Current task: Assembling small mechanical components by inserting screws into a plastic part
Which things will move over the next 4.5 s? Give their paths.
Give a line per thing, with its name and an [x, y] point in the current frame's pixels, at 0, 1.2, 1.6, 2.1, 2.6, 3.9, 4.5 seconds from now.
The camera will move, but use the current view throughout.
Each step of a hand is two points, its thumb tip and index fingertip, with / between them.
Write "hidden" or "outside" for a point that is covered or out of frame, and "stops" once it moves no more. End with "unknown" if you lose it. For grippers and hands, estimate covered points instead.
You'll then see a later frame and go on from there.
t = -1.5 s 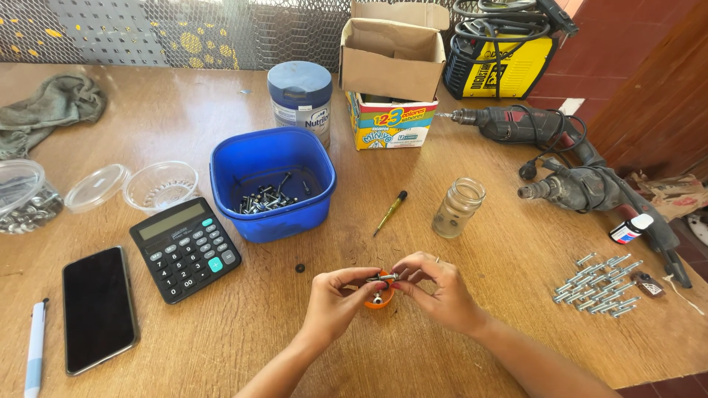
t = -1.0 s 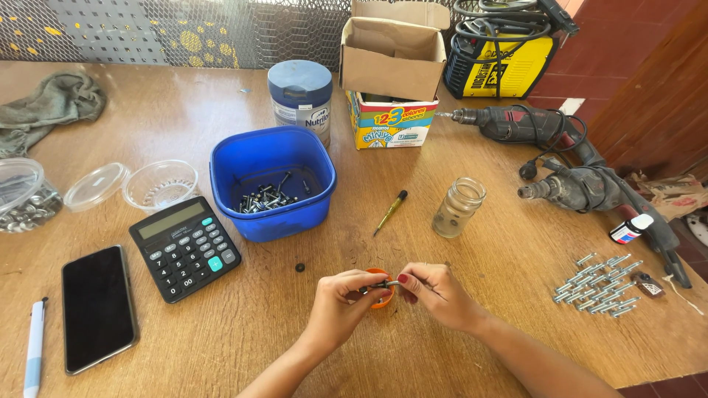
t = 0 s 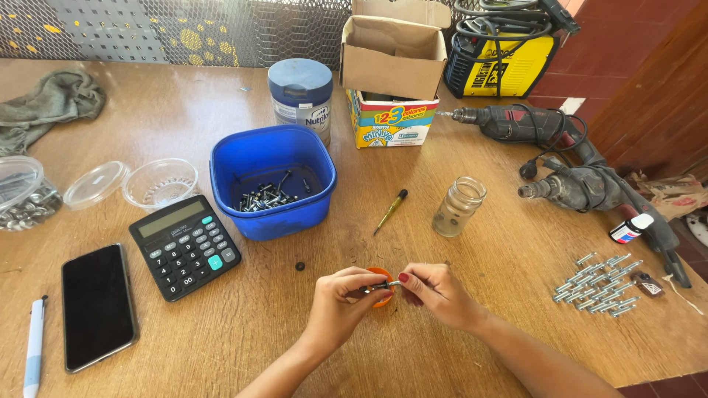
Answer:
right hand: [400, 278]/[405, 298] [394, 285]/[389, 276] [397, 285]/[390, 284] [393, 289]/[390, 277] [399, 281]/[408, 304] [394, 287]/[390, 275] [397, 280]/[399, 296]

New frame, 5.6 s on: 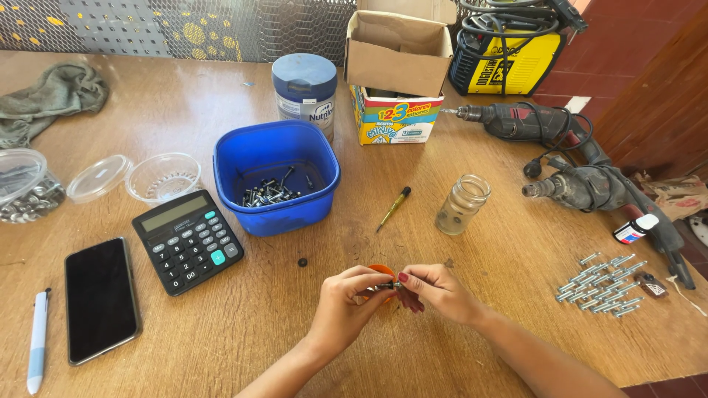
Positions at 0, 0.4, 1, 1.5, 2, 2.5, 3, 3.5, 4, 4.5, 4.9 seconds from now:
left hand: [395, 292]/[396, 283] [392, 286]/[391, 274] [395, 291]/[396, 280] [398, 295]/[397, 283] [395, 290]/[395, 282] [394, 288]/[394, 281] [398, 294]/[398, 284] [394, 290]/[395, 280] [394, 289]/[395, 281] [397, 295]/[399, 284] [394, 293]/[389, 257]
right hand: [401, 278]/[406, 300] [396, 287]/[393, 278] [400, 279]/[393, 283] [401, 279]/[411, 302] [398, 287]/[394, 282] [397, 287]/[392, 280] [401, 281]/[407, 302] [398, 287]/[393, 285] [397, 285]/[393, 286] [400, 281]/[405, 300] [399, 288]/[393, 290]

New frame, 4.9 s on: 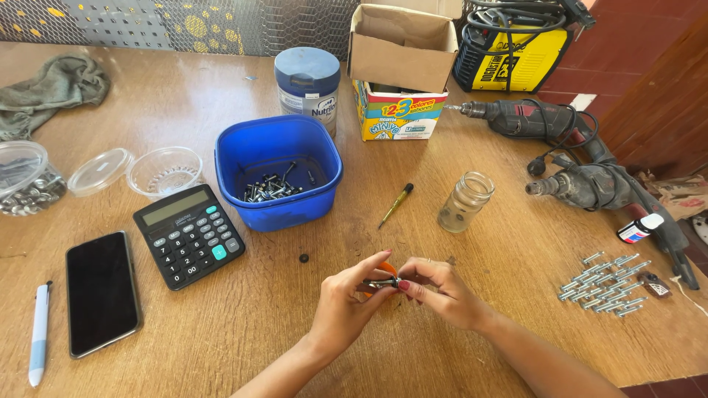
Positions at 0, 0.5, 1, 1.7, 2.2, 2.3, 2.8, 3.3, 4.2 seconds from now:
silver screw with black washer: [386, 283] [385, 282] [386, 282] [391, 283] [393, 281] [394, 281] [396, 284] [396, 282] [386, 263]
left hand: [397, 290]/[392, 254] [394, 288]/[391, 253] [396, 291]/[392, 258] [396, 291]/[394, 259] [387, 275]/[397, 260] [388, 276]/[397, 259] [392, 282]/[400, 262] [392, 282]/[399, 262] [382, 266]/[379, 241]

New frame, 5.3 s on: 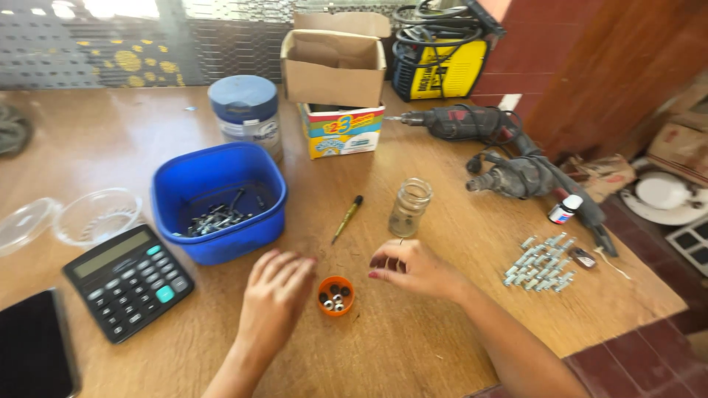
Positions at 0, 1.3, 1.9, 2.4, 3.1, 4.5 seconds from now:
silver screw: hidden hidden [530, 234] [480, 219] [365, 267] [349, 285]
left hand: [312, 276]/[316, 262] [337, 286]/[332, 274] [340, 296]/[335, 290] [336, 299]/[332, 296] [345, 291]/[339, 278] [346, 296]/[343, 279]
right hand: [370, 276]/[373, 269] [537, 220]/[543, 216] [529, 227]/[532, 222] [472, 195]/[475, 191] [374, 278]/[368, 268] [362, 289]/[353, 280]

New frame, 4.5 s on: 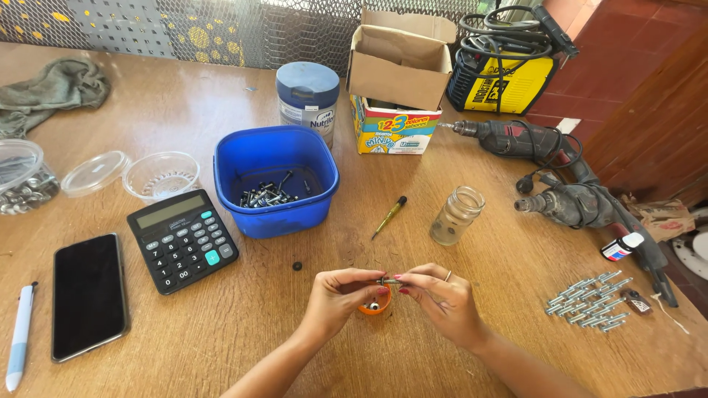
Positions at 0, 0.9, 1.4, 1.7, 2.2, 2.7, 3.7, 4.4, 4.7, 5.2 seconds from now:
left hand: [384, 293]/[384, 276] [388, 294]/[385, 279] [389, 293]/[386, 282] [390, 296]/[388, 283] [390, 298]/[388, 284] [388, 294]/[387, 281] [389, 298]/[386, 284] [390, 298]/[388, 283] [393, 302]/[392, 289] [390, 297]/[389, 282]
right hand: [405, 288]/[398, 278] [402, 294]/[398, 269] [404, 298]/[404, 288] [405, 293]/[397, 288] [407, 293]/[401, 294] [406, 293]/[402, 275] [407, 292]/[401, 284] [404, 293]/[401, 282] [408, 287]/[407, 307] [402, 295]/[401, 283]

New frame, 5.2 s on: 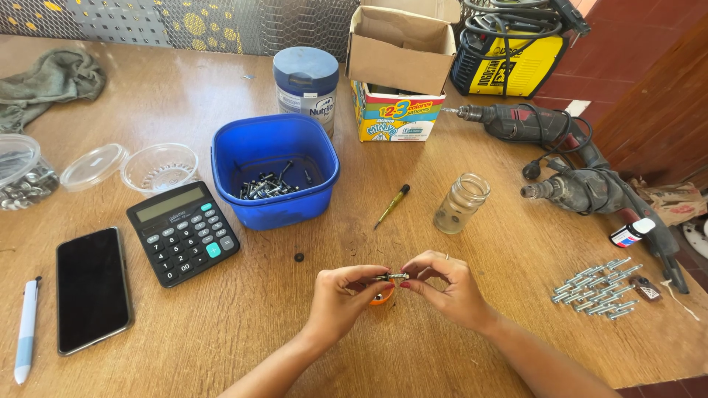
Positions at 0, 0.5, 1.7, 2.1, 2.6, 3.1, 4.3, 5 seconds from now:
right hand: [404, 285]/[403, 273] [409, 276]/[408, 294] [400, 288]/[397, 270] [404, 283]/[400, 277] [400, 288]/[399, 272] [405, 281]/[402, 287] [404, 286]/[396, 280] [404, 284]/[401, 294]

